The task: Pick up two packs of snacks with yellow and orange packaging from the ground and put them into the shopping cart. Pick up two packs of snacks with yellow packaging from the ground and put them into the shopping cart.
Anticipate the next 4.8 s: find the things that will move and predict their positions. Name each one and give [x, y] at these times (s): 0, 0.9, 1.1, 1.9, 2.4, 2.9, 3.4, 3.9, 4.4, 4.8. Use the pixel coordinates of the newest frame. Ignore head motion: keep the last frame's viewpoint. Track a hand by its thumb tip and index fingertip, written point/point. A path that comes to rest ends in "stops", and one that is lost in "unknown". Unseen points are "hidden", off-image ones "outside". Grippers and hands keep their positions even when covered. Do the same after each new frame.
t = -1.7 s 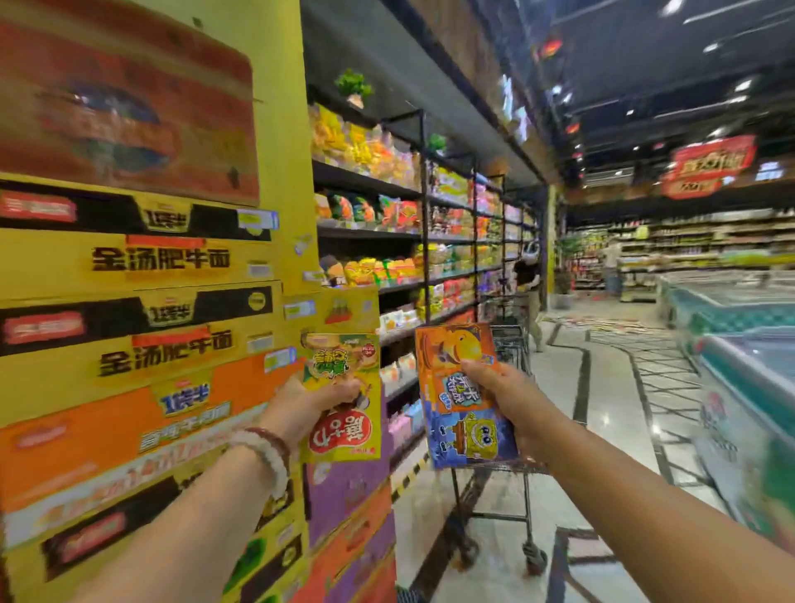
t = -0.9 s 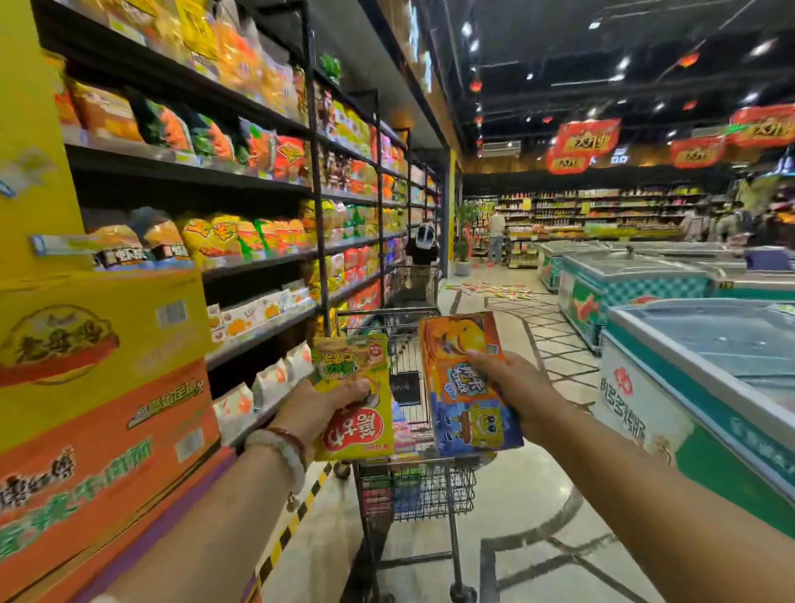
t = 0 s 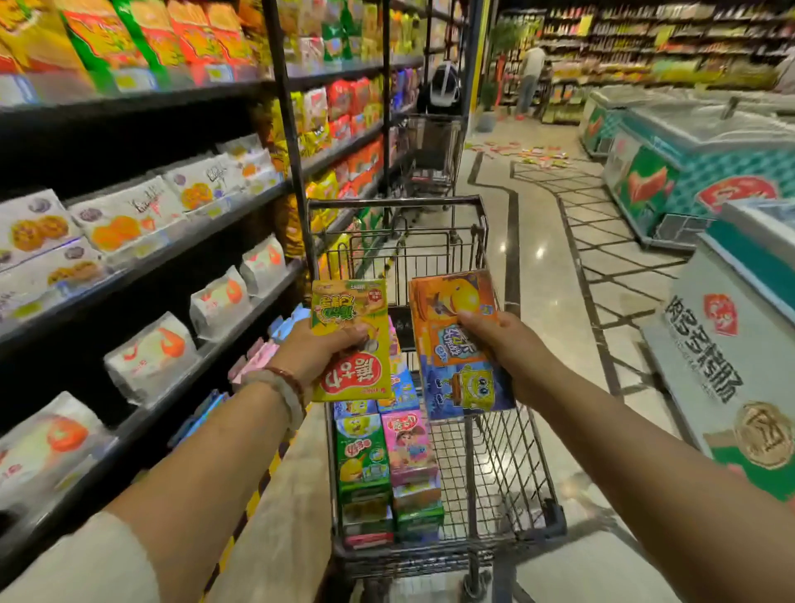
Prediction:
yellow mushroom biscuit box: [352, 339] [363, 372] [363, 373] [353, 364] [354, 352] hidden hidden hidden hidden hidden
orange and blue snack box: [461, 344] [400, 372] [399, 370] [386, 360] [387, 347] hidden hidden hidden hidden hidden
left hand: [364, 328]/[360, 319] [360, 368]/[335, 365] [366, 376]/[355, 370] [362, 373]/[352, 361] [345, 288]/[350, 281] [288, 80]/[298, 61] [128, 48]/outside unknown
right hand: [455, 311]/[449, 321] [398, 363]/[397, 377] [397, 360]/[410, 360] [389, 353]/[396, 344] [388, 285]/[389, 279] [353, 84]/[341, 70] [256, 38]/[226, 17] unknown

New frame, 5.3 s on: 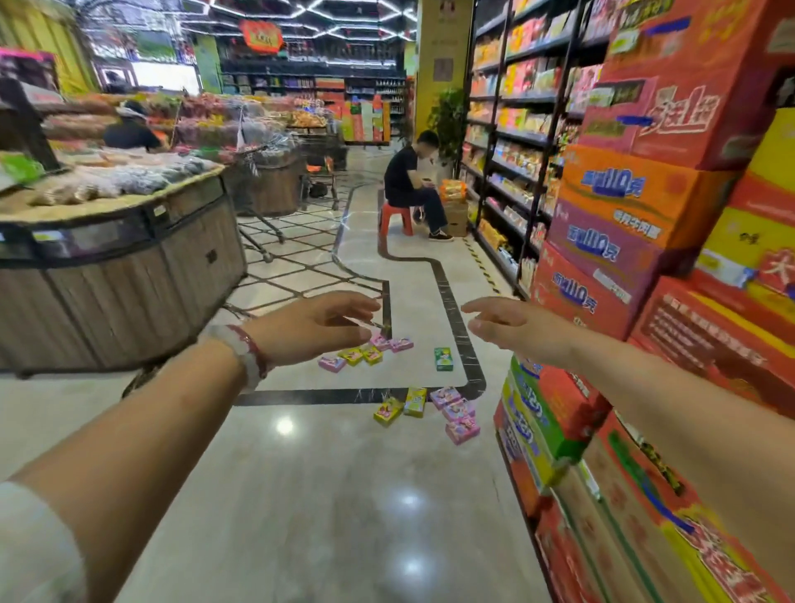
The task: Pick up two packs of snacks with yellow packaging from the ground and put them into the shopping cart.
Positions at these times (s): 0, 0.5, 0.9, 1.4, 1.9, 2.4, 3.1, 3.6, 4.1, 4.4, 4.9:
yellow mushroom biscuit box: [388, 410] [388, 410] [388, 410] [388, 410] [387, 407] [388, 411] [379, 344] [388, 197] [405, 119] [423, 120] [492, 132]
yellow fish cracker box: [415, 400] [415, 400] [415, 400] [415, 400] [413, 398] [412, 405] [411, 354] [424, 207] [446, 125] [469, 127] [536, 138]
left hand: [369, 331]/[382, 305] [399, 257]/[405, 247] [398, 265]/[402, 259] [389, 345]/[388, 338] [387, 404]/[379, 398] [391, 410]/[382, 408] [380, 343]/[380, 342] [389, 201]/[390, 200] [408, 120]/[408, 119] [427, 119]/[430, 119] [493, 121]/[507, 124]
right hand: [467, 317]/[456, 304] [440, 258]/[437, 258] [425, 269]/[424, 271] [417, 346]/[417, 348] [411, 398]/[420, 395] [407, 406]/[418, 404] [411, 345]/[411, 350] [425, 201]/[426, 203] [449, 116]/[452, 119] [471, 114]/[479, 116] [540, 121]/[559, 124]

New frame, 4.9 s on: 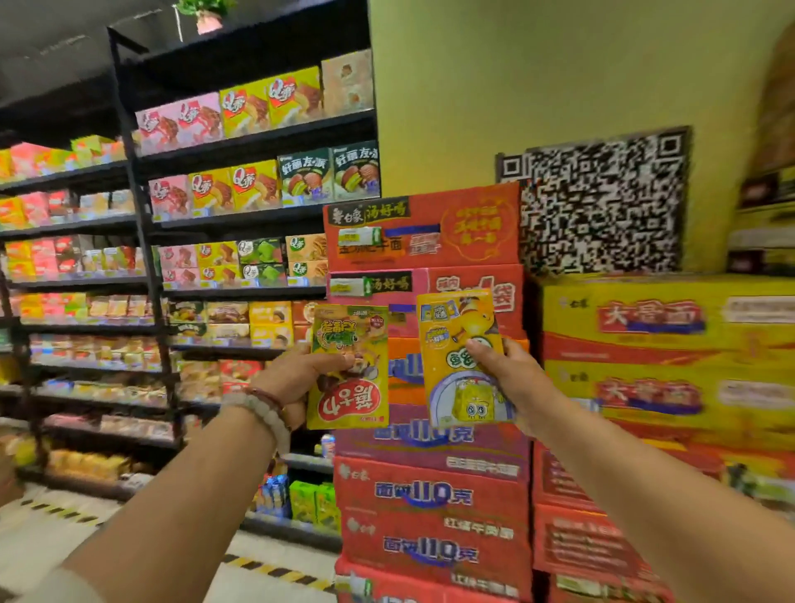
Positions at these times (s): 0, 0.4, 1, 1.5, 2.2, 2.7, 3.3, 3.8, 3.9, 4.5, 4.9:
yellow mushroom biscuit box: [349, 367] [717, 386] outside hidden hidden hidden hidden hidden hidden hidden outside
yellow fish cracker box: [465, 359] outside hidden hidden hidden hidden hidden hidden hidden hidden hidden
left hand: [369, 353]/[350, 345] [760, 383]/[731, 369] outside unknown
right hand: [477, 339]/[480, 334] outside unknown

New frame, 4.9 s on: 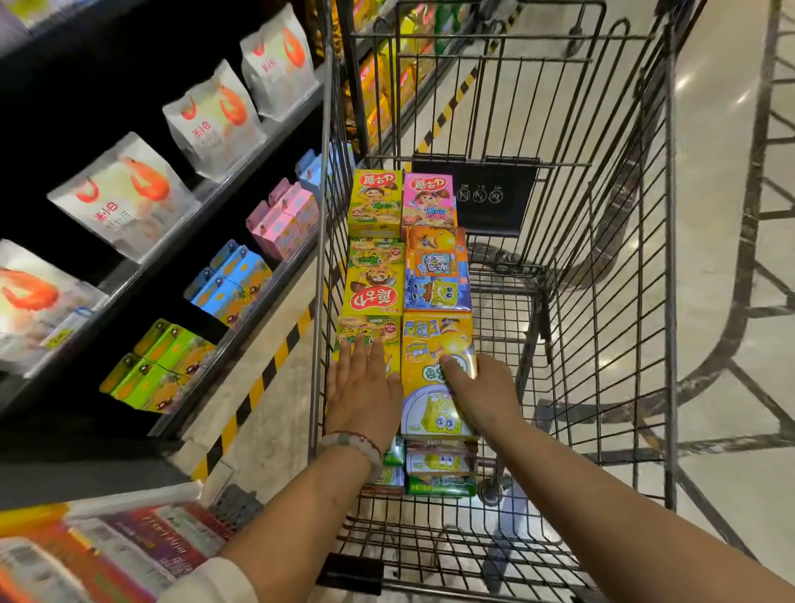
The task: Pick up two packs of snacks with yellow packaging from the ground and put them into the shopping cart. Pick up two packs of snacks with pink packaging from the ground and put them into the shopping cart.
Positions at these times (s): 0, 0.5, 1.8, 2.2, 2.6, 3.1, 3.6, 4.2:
yellow mushroom biscuit box: [368, 367] [359, 386] hidden hidden hidden hidden hidden hidden
yellow fish cracker box: [439, 378] [441, 396] hidden hidden hidden hidden hidden hidden
left hand: [390, 362]/[370, 322] [384, 284]/[382, 242] unknown
right hand: [441, 348]/[447, 371] [465, 262]/[474, 259] unknown

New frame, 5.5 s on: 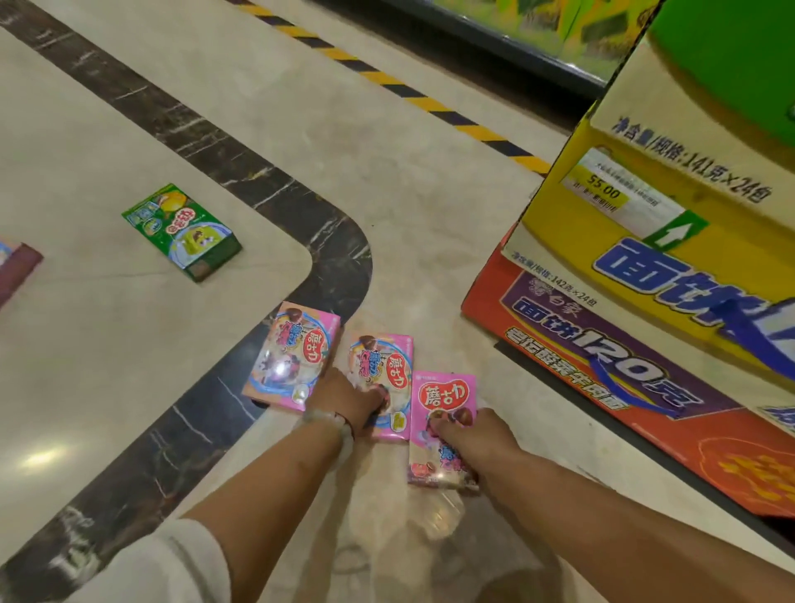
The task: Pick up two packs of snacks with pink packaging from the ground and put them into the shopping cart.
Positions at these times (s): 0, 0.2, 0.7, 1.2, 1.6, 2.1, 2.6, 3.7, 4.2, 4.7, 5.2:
pink snack box with blue ring: [380, 385] [379, 389] [211, 221] hidden hidden hidden hidden hidden hidden hidden hidden
pink mushroom biscuit box: [443, 429] [446, 430] [402, 243] hidden hidden hidden hidden hidden hidden hidden hidden
left hand: [384, 388]/[350, 376] [382, 392]/[353, 381] [207, 253]/[227, 191] unknown
right hand: [420, 416]/[444, 423] [427, 414]/[449, 410] [393, 207]/[408, 191] unknown

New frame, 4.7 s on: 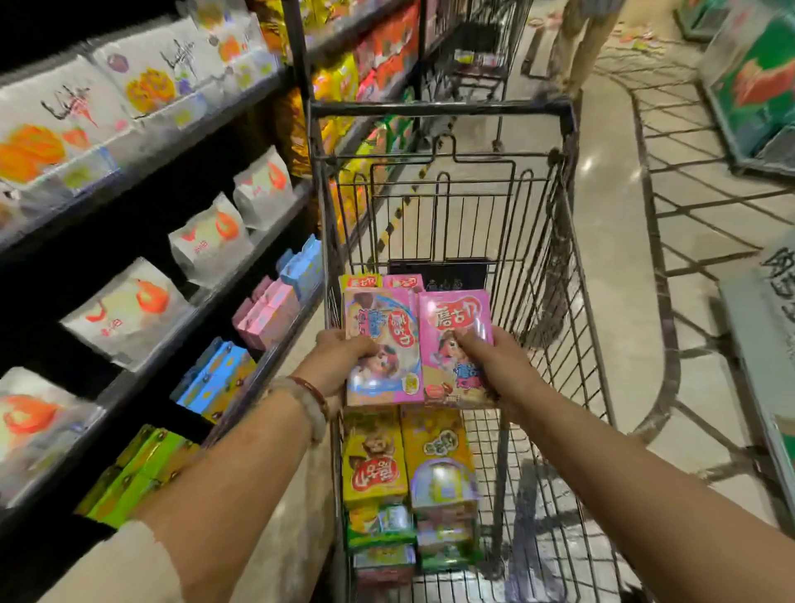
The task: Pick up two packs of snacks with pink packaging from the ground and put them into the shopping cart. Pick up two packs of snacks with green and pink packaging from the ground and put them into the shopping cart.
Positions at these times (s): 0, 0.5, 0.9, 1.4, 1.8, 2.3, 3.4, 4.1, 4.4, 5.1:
pink snack box with blue ring: [383, 347] [377, 282] [373, 275] [359, 274] [352, 273] [345, 283] [345, 283] hidden hidden hidden
pink mushroom biscuit box: [456, 348] [423, 289] [414, 280] [403, 276] [391, 273] [390, 280] [390, 280] hidden hidden hidden
left hand: [383, 341]/[370, 340] [372, 275]/[352, 273] [365, 273]/[354, 255] [375, 294]/[369, 268] [361, 300]/[352, 270] [367, 290]/[358, 264] unknown
right hand: [455, 331]/[450, 332] [429, 268]/[433, 279] [420, 267]/[425, 272] [405, 271]/[424, 258] [398, 268]/[405, 259] [392, 295]/[395, 272] unknown

